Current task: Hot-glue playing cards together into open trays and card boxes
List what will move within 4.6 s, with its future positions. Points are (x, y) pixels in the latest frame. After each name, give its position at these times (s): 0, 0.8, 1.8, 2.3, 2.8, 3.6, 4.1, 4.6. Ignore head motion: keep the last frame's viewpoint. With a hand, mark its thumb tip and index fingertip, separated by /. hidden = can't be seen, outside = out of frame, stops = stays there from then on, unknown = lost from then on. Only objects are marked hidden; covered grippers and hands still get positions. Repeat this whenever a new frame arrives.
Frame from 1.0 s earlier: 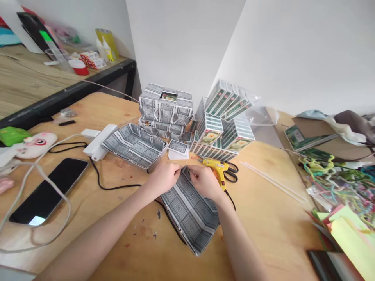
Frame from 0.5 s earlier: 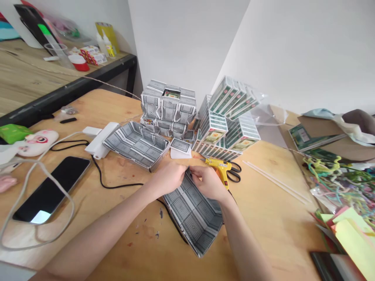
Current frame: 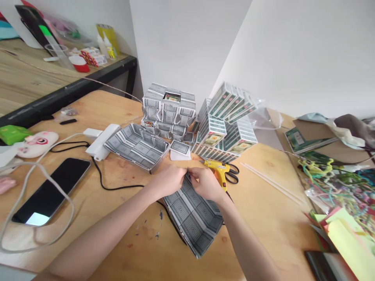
open playing-card tray: (194, 213) (193, 211) (188, 200) (190, 198) (191, 200) (177, 211) (178, 212) hidden
right hand: (195, 178)/(189, 182) (195, 176)/(185, 171) (225, 173)/(224, 173) (222, 175)/(223, 176) (219, 175)/(224, 176) (202, 176)/(195, 171) (202, 176)/(196, 174) (215, 174)/(221, 179)

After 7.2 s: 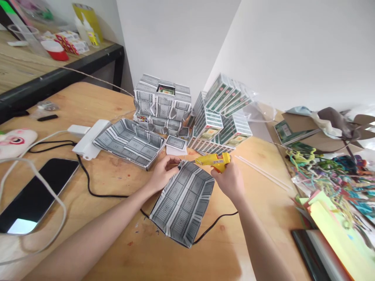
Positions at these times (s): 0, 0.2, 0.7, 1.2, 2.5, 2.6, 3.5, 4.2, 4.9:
right hand: (215, 170)/(219, 162) (216, 171)/(220, 163) (218, 172)/(222, 165) (222, 174)/(226, 164) (219, 174)/(224, 167) (218, 173)/(222, 166) (220, 174)/(225, 164) stops

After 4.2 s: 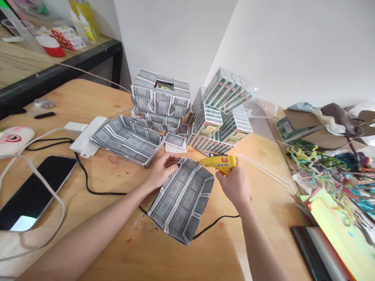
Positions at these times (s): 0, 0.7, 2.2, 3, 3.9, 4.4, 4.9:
yellow hot glue gun: (220, 162) (220, 162) (221, 163) (222, 163) (216, 161) (230, 167) (237, 170)
left hand: (179, 166)/(178, 160) (179, 166)/(178, 160) (179, 166)/(178, 160) (179, 166)/(178, 160) (179, 166)/(178, 160) (192, 162)/(196, 160) (196, 162)/(198, 165)
right hand: (221, 172)/(227, 160) (220, 172)/(225, 162) (221, 173)/(227, 162) (221, 173)/(227, 162) (212, 167)/(217, 164) (216, 167)/(220, 168) (226, 170)/(229, 172)

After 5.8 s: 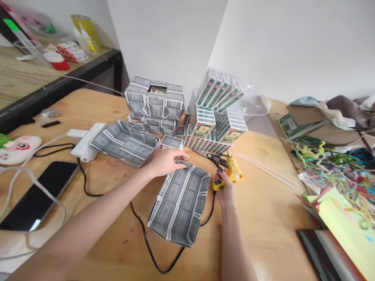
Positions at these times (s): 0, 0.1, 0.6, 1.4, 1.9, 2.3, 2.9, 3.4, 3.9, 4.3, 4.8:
yellow hot glue gun: (231, 170) (231, 170) (230, 170) (227, 170) (226, 170) (224, 170) (226, 170) (218, 171) (193, 168) stops
left hand: (185, 166)/(190, 158) (185, 164)/(188, 163) (184, 167)/(186, 162) (182, 169)/(184, 163) (179, 164)/(182, 165) (178, 167)/(183, 164) (180, 165)/(183, 161) (174, 173)/(174, 161) (169, 174)/(175, 164) stops
right hand: (220, 171)/(224, 173) (220, 171)/(224, 173) (219, 170)/(223, 173) (216, 171)/(220, 173) (214, 170)/(218, 174) (214, 170)/(217, 173) (215, 172)/(218, 172) (207, 178)/(208, 178) (192, 174)/(198, 182) stops

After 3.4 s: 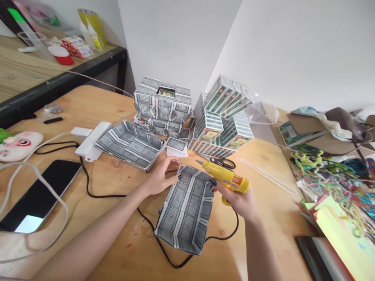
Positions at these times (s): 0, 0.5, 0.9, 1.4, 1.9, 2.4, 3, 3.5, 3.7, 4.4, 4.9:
yellow hot glue gun: (226, 177) (200, 173) (199, 173) (199, 173) (199, 174) (196, 173) (193, 175) (195, 176) (196, 175) (196, 176) (234, 178)
right hand: (215, 183)/(215, 183) (198, 179)/(204, 186) (197, 179)/(202, 186) (198, 179)/(203, 186) (198, 179)/(202, 186) (197, 180)/(199, 184) (194, 181)/(196, 183) (195, 182)/(198, 184) (197, 180)/(200, 184) (198, 183)/(199, 185) (230, 180)/(229, 179)

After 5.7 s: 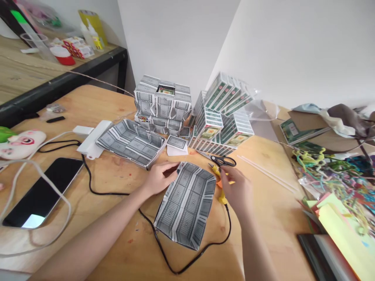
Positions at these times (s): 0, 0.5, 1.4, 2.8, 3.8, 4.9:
right hand: (223, 171)/(220, 169) (198, 167)/(190, 164) (195, 165)/(187, 161) (193, 167)/(184, 161) (196, 166)/(192, 167) (199, 167)/(194, 165)

